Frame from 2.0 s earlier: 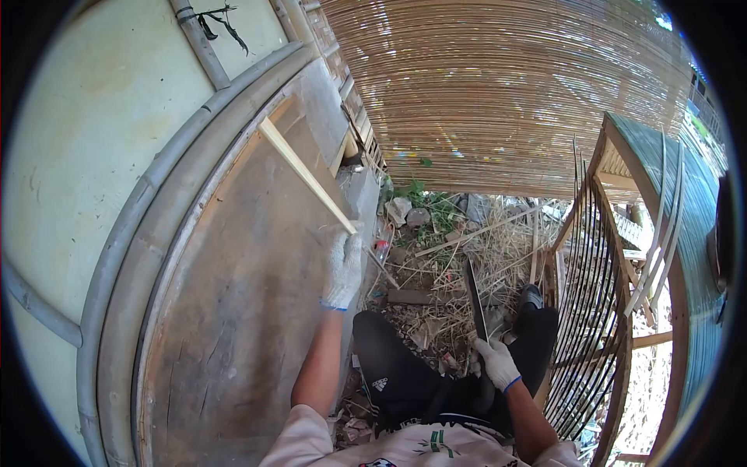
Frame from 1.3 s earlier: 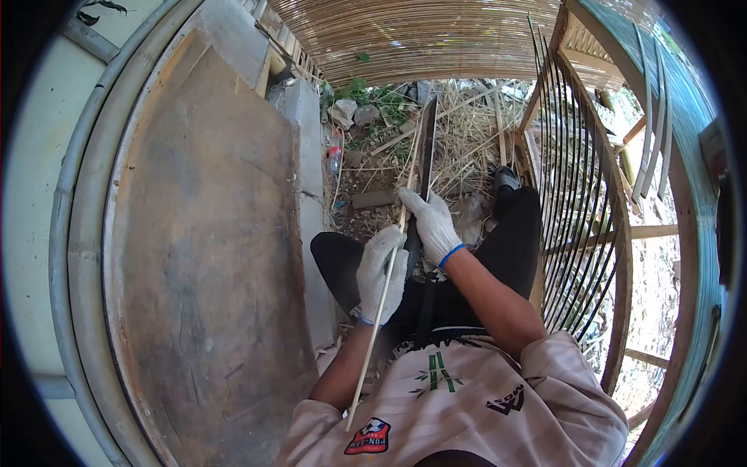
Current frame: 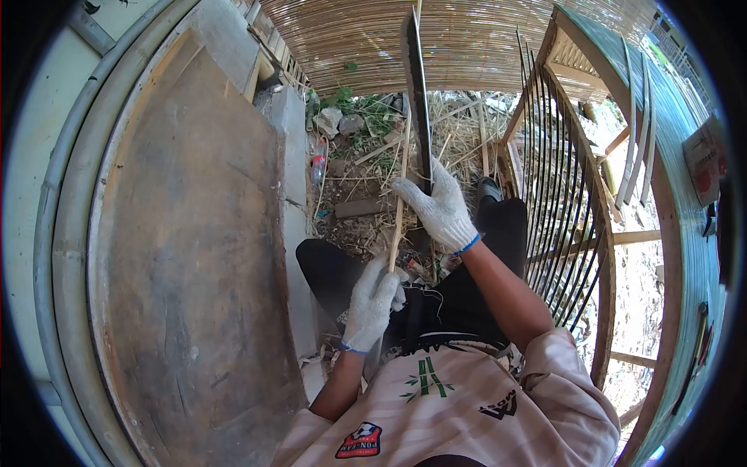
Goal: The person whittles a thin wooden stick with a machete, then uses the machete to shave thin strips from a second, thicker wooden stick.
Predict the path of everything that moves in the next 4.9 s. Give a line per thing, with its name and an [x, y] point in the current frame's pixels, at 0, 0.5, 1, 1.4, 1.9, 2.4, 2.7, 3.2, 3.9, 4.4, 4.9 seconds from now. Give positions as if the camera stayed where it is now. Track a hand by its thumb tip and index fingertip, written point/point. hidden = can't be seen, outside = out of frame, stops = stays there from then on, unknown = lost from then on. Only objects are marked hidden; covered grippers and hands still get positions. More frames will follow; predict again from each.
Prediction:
machete: [423, 140] [357, 239] [370, 234] [374, 223] [381, 188] [368, 186] [376, 200] [359, 209] [326, 196] [331, 185] [362, 138]
long bamboo stick: [402, 193] [377, 208] [383, 222] [382, 222] [371, 205] [378, 203] [376, 212] [355, 211] [319, 177] [302, 164] [351, 118]
left hand: [393, 270]/[393, 254] [382, 247]/[392, 252] [394, 245]/[398, 241] [391, 238]/[394, 234] [376, 239]/[382, 248] [385, 260]/[371, 278] [376, 257]/[366, 275] [309, 246]/[329, 239] [132, 214]/[212, 202] [184, 143]/[222, 136] [215, 59]/[263, 99]
right hand: [397, 181]/[408, 168] [403, 240]/[400, 226] [403, 228]/[401, 213] [408, 210]/[404, 196] [390, 196]/[405, 194] [398, 200]/[415, 205] [407, 205]/[425, 198] [380, 224]/[400, 235] [360, 228]/[371, 237] [364, 222]/[365, 230] [399, 202]/[399, 195]

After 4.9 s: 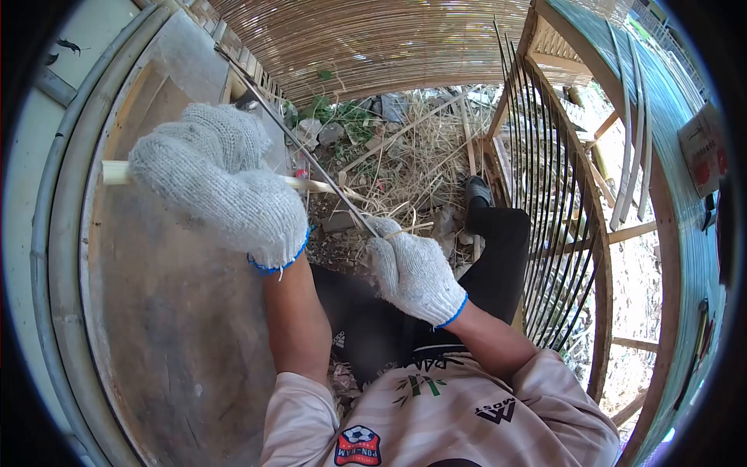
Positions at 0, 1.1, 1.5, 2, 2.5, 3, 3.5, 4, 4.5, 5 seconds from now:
machete: [327, 177] [363, 179] [364, 182] [361, 195] [350, 173] [351, 174] [346, 175] [336, 182] [333, 194] [326, 186]
long bamboo stick: [298, 183] [337, 178] [306, 159] [287, 153] [332, 172] [339, 175] [330, 190] [309, 198] [264, 193] [253, 198]
left hand: [139, 150]/[200, 179] [208, 96]/[245, 115] [276, 89]/[292, 96] [250, 100]/[207, 79] [218, 74]/[255, 90] [202, 78]/[242, 109] [206, 81]/[247, 105] [182, 101]/[221, 117] [174, 111]/[200, 115] [165, 122]/[201, 134]
right hand: [372, 244]/[373, 235] [385, 224]/[384, 221] [383, 224]/[382, 229] [374, 222]/[372, 226] [376, 221]/[374, 222] [376, 223]/[373, 227] [369, 215]/[369, 217] [359, 219]/[361, 218] [346, 223]/[351, 220] [348, 222]/[351, 220]

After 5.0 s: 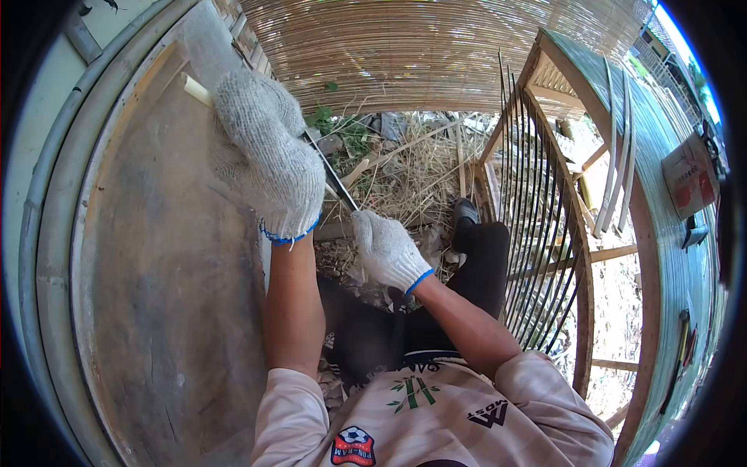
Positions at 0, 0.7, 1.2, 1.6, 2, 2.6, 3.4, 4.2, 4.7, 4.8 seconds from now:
machete: [338, 184] [343, 185] [337, 191] [336, 197] [337, 181] [343, 182] [366, 150] [424, 92] [385, 230] [395, 240]
long bamboo stick: [303, 167] [325, 194] [324, 202] [305, 188] [328, 202] [342, 207] [325, 145] [358, 144] [222, 200] [221, 188]
left hand: [242, 77]/[261, 102] [229, 91]/[254, 103] [236, 93]/[263, 113] [231, 98]/[253, 119] [235, 84]/[265, 107] [251, 81]/[282, 112] [227, 1]/[297, 16] [338, 204]/[323, 180] [228, 166]/[242, 157] [241, 157]/[252, 153]
right hand: [357, 220]/[358, 219] [363, 229]/[359, 241] [351, 220]/[355, 227] [350, 231]/[353, 228] [353, 217]/[354, 230] [362, 208]/[365, 247] [340, 190]/[342, 186] [409, 71]/[397, 82] [379, 230]/[368, 243] [387, 245]/[378, 256]

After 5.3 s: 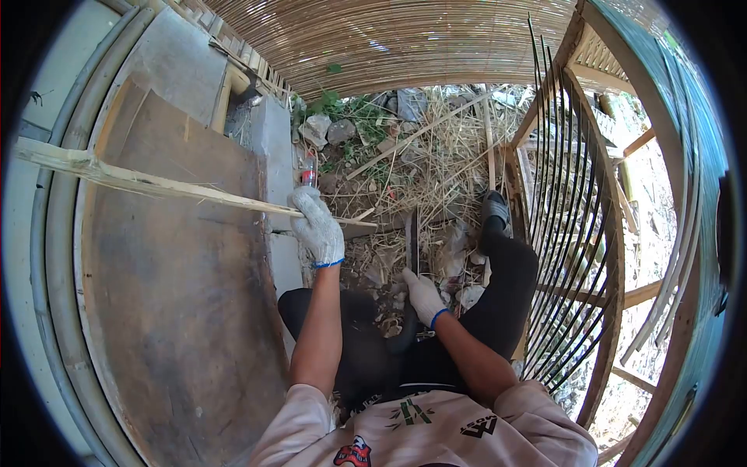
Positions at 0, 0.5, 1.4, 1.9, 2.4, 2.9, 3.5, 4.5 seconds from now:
machete: [413, 257] [363, 205] [362, 206] [361, 216] [356, 215] [361, 222] [350, 226] [364, 229]
long bamboo stick: [222, 198] [224, 197] [233, 198] [228, 203] [231, 207] [241, 230] [238, 236] [248, 236]
left hand: [297, 192]/[315, 198] [306, 179]/[326, 196] [303, 174]/[320, 193] [301, 180]/[321, 196] [305, 182]/[323, 197] [302, 188]/[318, 205] [296, 199]/[311, 217] [305, 195]/[321, 214]
right hand: [406, 268]/[399, 279] [376, 228]/[381, 224] [376, 234]/[384, 234] [374, 239]/[379, 237] [372, 239]/[380, 238] [374, 244]/[381, 243] [368, 248]/[376, 247] [384, 253]/[388, 250]

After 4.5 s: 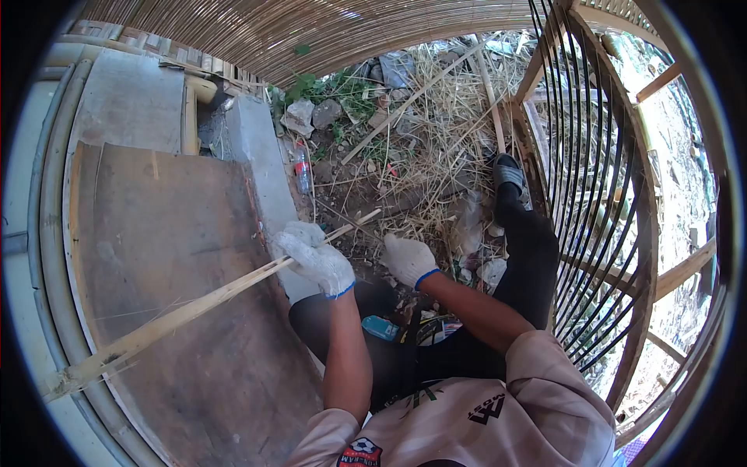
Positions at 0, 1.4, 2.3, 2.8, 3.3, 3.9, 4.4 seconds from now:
machete: [364, 230] [354, 268] [436, 160] [397, 173] [304, 288] [323, 228] [335, 302]
long bamboo stick: [228, 291] [134, 185] [131, 253] [356, 275] [340, 301] [338, 333] [347, 337]
left hand: [277, 228]/[303, 242] [112, 204]/[155, 159] [242, 262]/[231, 250] [391, 228]/[393, 230] [337, 280]/[348, 280] [348, 343]/[354, 327] [356, 333]/[358, 335]
right hand: [389, 253]/[394, 248] [334, 330]/[351, 321] [401, 235]/[413, 212] [446, 243]/[467, 217] [341, 307]/[370, 271] [373, 260]/[407, 233] [363, 316]/[385, 280]

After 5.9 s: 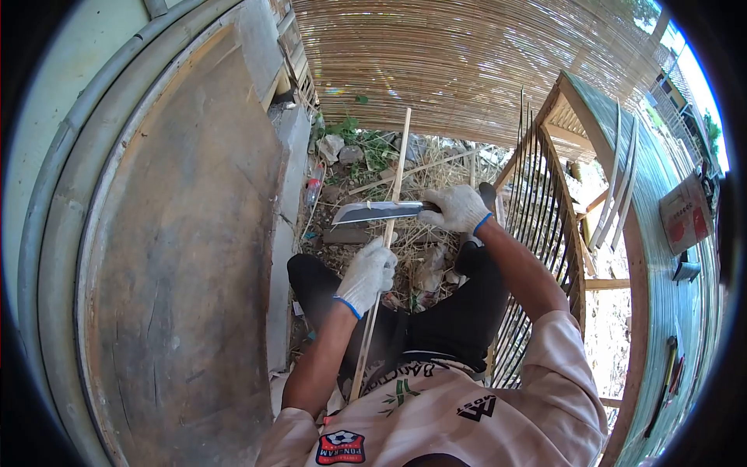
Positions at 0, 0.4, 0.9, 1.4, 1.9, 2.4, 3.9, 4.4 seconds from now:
machete: [394, 210] [431, 171] [376, 228] [386, 193] [402, 192] [441, 136] [402, 183] [392, 192]
left hand: [390, 253]/[396, 240] [381, 261]/[389, 244] [382, 248]/[388, 235] [383, 258]/[385, 233] [389, 272]/[392, 246] [363, 295]/[370, 270] [375, 284]/[382, 264] [375, 278]/[382, 258]
right hand: [418, 217]/[433, 203] [440, 182]/[459, 190] [398, 238]/[411, 223] [409, 205]/[421, 198] [425, 202]/[438, 193] [458, 156]/[462, 152] [416, 200]/[420, 210] [408, 211]/[417, 214]

